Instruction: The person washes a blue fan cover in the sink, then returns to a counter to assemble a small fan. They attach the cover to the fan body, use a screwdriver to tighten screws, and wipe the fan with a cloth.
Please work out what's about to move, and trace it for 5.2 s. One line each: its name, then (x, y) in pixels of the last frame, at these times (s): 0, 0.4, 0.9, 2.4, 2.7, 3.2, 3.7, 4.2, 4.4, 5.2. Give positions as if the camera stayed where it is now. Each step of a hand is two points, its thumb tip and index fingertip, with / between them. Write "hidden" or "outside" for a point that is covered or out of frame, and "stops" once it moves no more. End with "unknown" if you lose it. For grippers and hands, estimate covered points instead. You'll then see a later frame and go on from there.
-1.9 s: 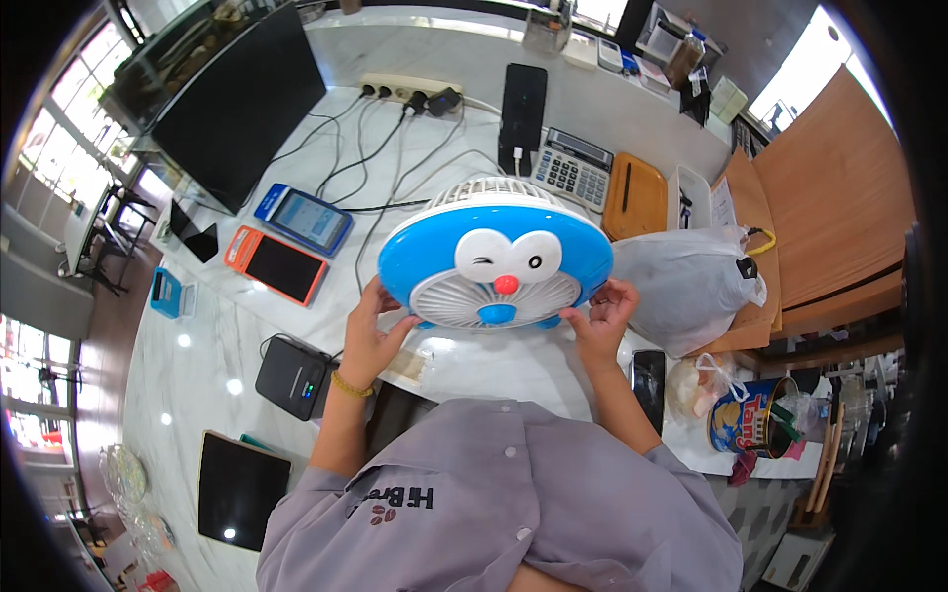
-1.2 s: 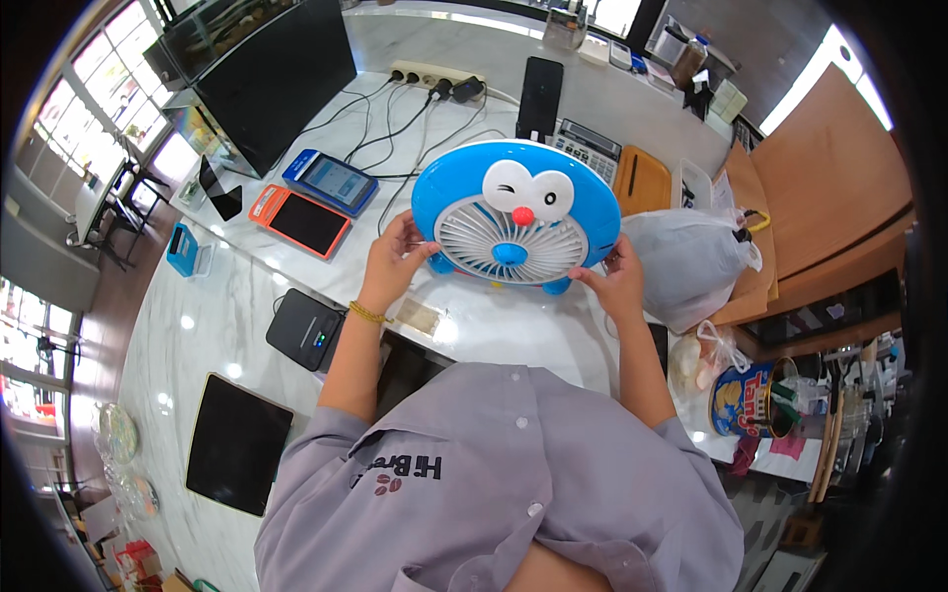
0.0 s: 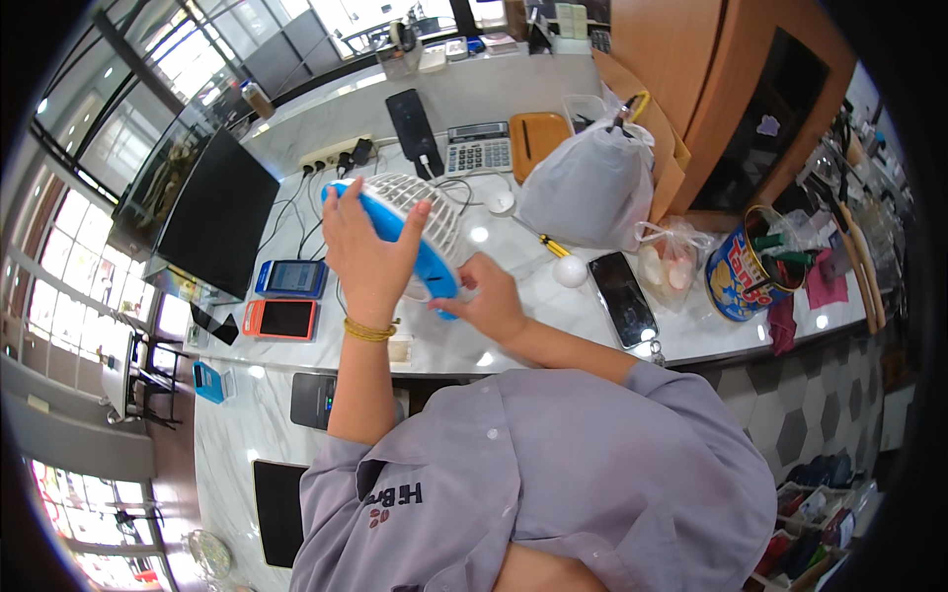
blue and white cartoon desk fan: (403, 240) (390, 228) (390, 222) (395, 209) (393, 214) (386, 219) (371, 223) (366, 222) (363, 224) (370, 236)
left hand: (420, 210)/(359, 180) (361, 240)/(350, 177) (353, 207)/(336, 170) (361, 193)/(351, 179) (357, 193)/(355, 177) (351, 183)/(341, 170) (329, 175)/(331, 174) (320, 175)/(324, 175) (318, 175)/(323, 176) (317, 191)/(323, 182)
right hand: (435, 305)/(460, 279) (477, 317)/(472, 287) (560, 267)/(554, 245) (525, 176)/(526, 176) (533, 170)/(537, 172) (530, 176)/(530, 170) (530, 174)/(529, 172) (529, 174)/(527, 170) (487, 156)/(486, 146) (319, 225)/(314, 214)

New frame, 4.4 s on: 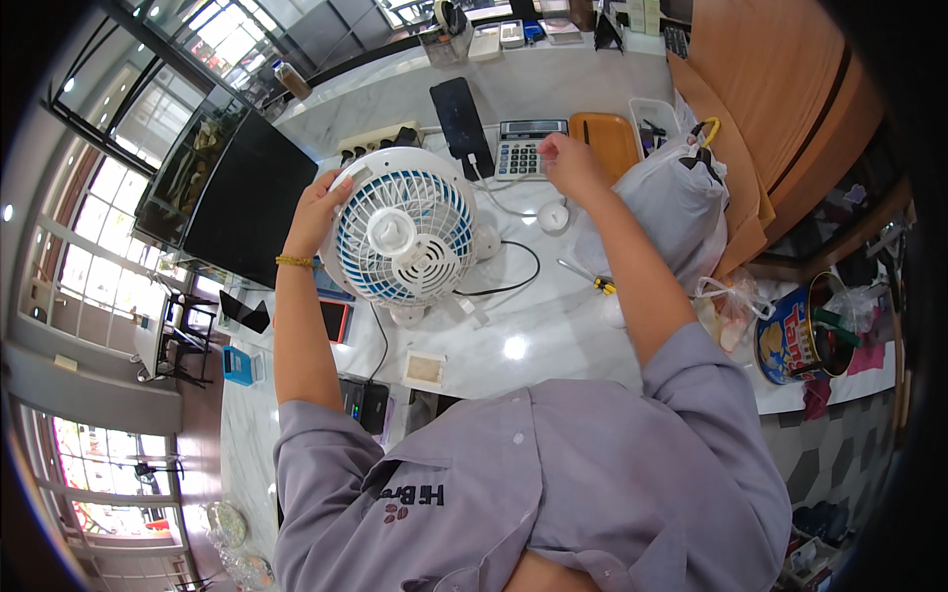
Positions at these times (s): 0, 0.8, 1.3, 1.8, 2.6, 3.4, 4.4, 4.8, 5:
blue and white cartoon desk fan: (401, 229) (409, 245) (409, 239) (414, 238) (412, 239) (412, 246) (421, 244) (424, 248) (427, 249)
yellow and black screwdriver: (598, 283) hidden hidden hidden (601, 278) (392, 242) (366, 255) (378, 255) (378, 262)
left hand: (352, 176)/(360, 173) (351, 194)/(359, 181) (348, 187)/(350, 201) (347, 176)/(359, 186) (339, 183)/(359, 189) (351, 190)/(371, 191) (352, 193)/(370, 194) (354, 201)/(373, 201) (363, 204)/(376, 201)
right hand: (544, 161)/(544, 149) (349, 239)/(344, 227) (342, 214)/(337, 210) (348, 211)/(337, 196) (608, 296)/(627, 293) (414, 247)/(409, 234) (376, 285)/(397, 262) (383, 274)/(404, 250) (392, 280)/(394, 249)

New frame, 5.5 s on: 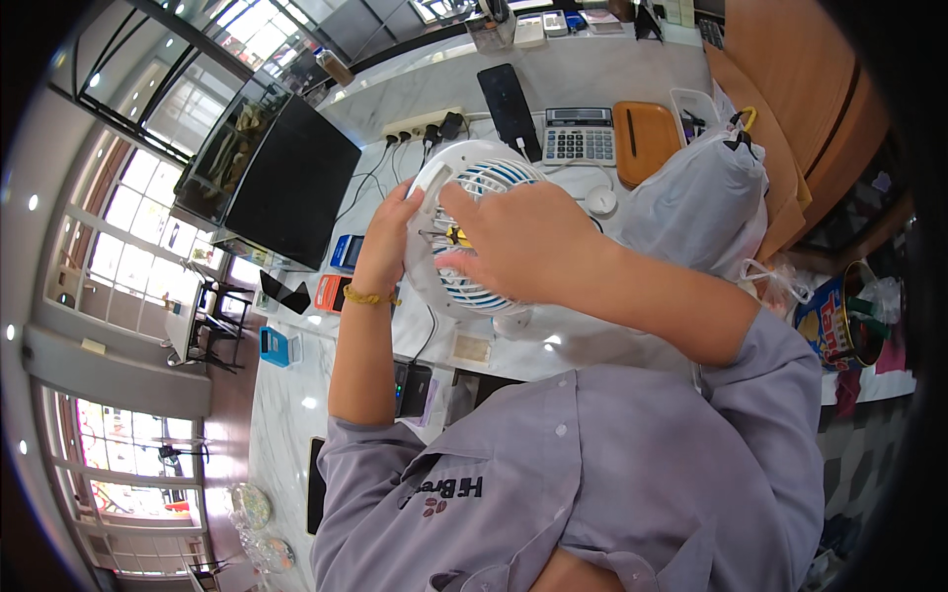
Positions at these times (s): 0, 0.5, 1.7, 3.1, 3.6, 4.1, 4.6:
blue and white cartoon desk fan: (483, 231) (490, 238) (502, 239) (487, 233) (484, 238) stops
yellow and black screwdriver: (456, 235) (491, 237) (496, 209) (453, 228) (447, 240) (444, 238) (476, 238)
left hand: (420, 191)/(430, 176) (447, 252)/(423, 174) (478, 261)/(437, 181) (447, 257)/(414, 185) (445, 264)/(412, 192) (447, 263)/(417, 186) (446, 265)/(415, 194)
right hand: (461, 249)/(481, 225) (510, 248)/(513, 228) (535, 240)/(534, 233) (475, 252)/(486, 239) (504, 262)/(487, 247) (504, 261)/(481, 237) (478, 260)/(481, 234)

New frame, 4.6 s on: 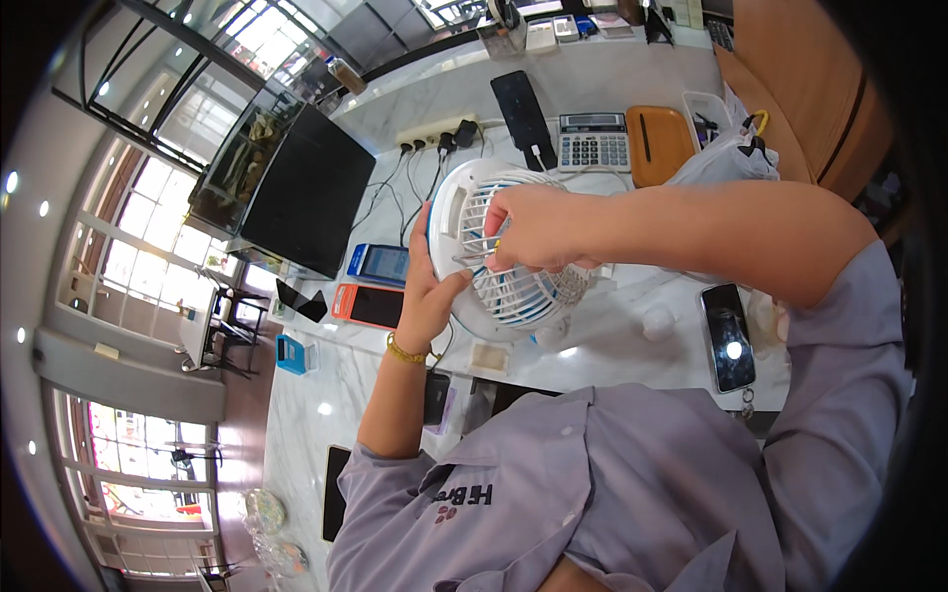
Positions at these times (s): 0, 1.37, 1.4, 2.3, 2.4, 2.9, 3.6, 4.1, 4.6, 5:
blue and white cartoon desk fan: (504, 252) (487, 240) (486, 241) (500, 241) (499, 241) (508, 243) (513, 244) (511, 247) (491, 245) (501, 237)
yellow and black screwdriver: (493, 249) (452, 239) (452, 239) (451, 248) (451, 251) (472, 257) (479, 259) (512, 264) (611, 253) (628, 239)
left hand: (464, 276)/(431, 205) (425, 266)/(416, 194) (426, 266)/(415, 194) (445, 268)/(423, 194) (447, 268)/(422, 194) (461, 272)/(435, 199) (469, 275)/(440, 196) (462, 275)/(434, 200) (431, 266)/(416, 199) (437, 248)/(423, 183)
right hand: (496, 271)/(498, 245) (490, 249)/(477, 241) (489, 252)/(476, 243) (492, 280)/(480, 263) (478, 263)/(474, 248) (522, 290)/(512, 270) (529, 293)/(519, 270) (485, 254)/(494, 283) (626, 268)/(607, 240) (620, 246)/(620, 224)

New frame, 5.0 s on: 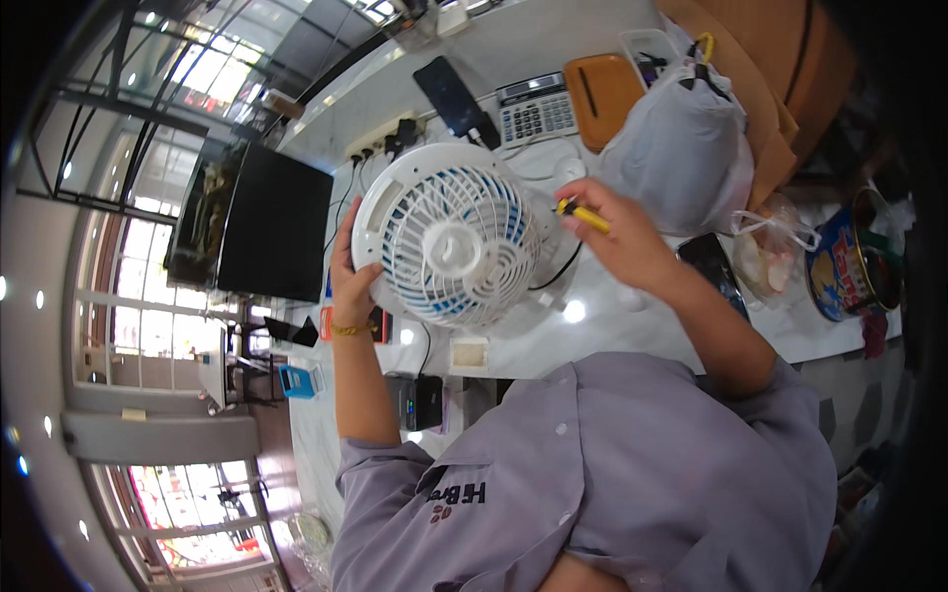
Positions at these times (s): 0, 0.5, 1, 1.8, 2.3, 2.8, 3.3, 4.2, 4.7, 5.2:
blue and white cartoon desk fan: (447, 237) (469, 234) (445, 210) (453, 213) (464, 215) (454, 218) (451, 220) (451, 226) stops
yellow and black screwdriver: (578, 212) (592, 219) (552, 175) (540, 175) (553, 182) (531, 175) (537, 182) (542, 174) stops
left hand: (382, 265)/(360, 201) (426, 215)/(401, 177) (397, 146)/(388, 145) (410, 155)/(397, 148) (434, 164)/(408, 153) (452, 162)/(462, 145) (449, 163)/(463, 146) (450, 167)/(468, 144) stops
right hand: (570, 220)/(565, 196) (591, 231)/(588, 214) (553, 187)/(551, 172) (540, 174)/(549, 168) (547, 192)/(557, 188) (543, 183)/(546, 182) (528, 191)/(546, 184) (539, 168)/(543, 169) (535, 157)/(535, 171) (533, 176)/(533, 167)

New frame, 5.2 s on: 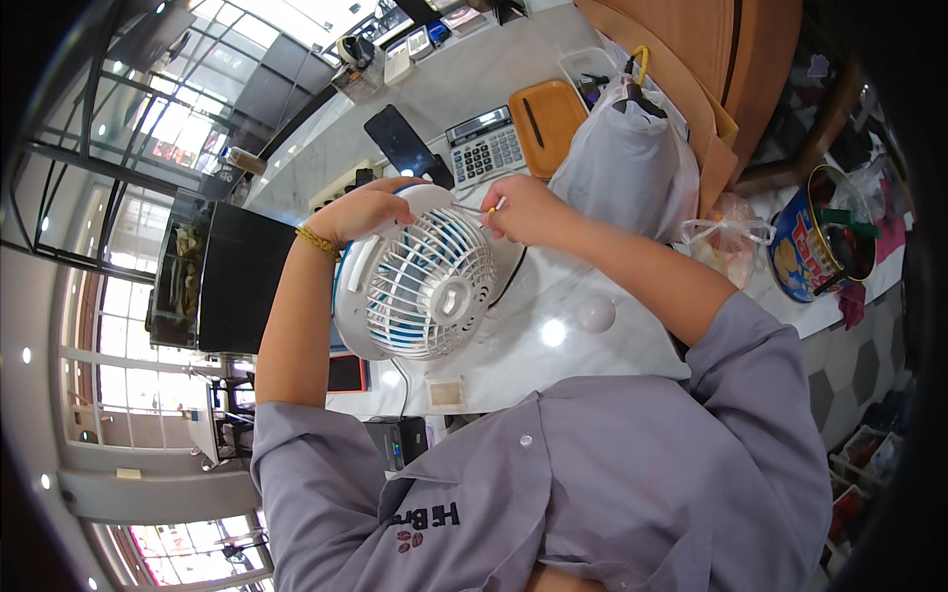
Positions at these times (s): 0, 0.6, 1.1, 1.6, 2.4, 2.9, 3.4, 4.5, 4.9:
blue and white cartoon desk fan: (416, 274) (417, 275) (419, 278) (397, 286) (427, 283) (403, 270) (397, 267) (403, 263) (405, 267)
yellow and black screwdriver: (489, 210) (478, 211) (509, 214) hidden hidden (522, 168) (392, 332) (359, 359) (366, 362)
left hand: (408, 217)/(427, 190) (406, 215)/(428, 191) (420, 189)/(417, 166) (316, 282)/(312, 242) (381, 348)/(375, 313) (356, 325)/(368, 304) (347, 318)/(363, 300) (369, 326)/(387, 306) (371, 328)/(389, 309)
right hand: (485, 215)/(484, 206) (482, 215)/(485, 211) (522, 200)/(527, 210) (546, 109)/(553, 98) (594, 135)/(601, 134) (477, 160)/(478, 162) (383, 348)/(384, 336) (377, 349)/(365, 336) (393, 351)/(373, 341)

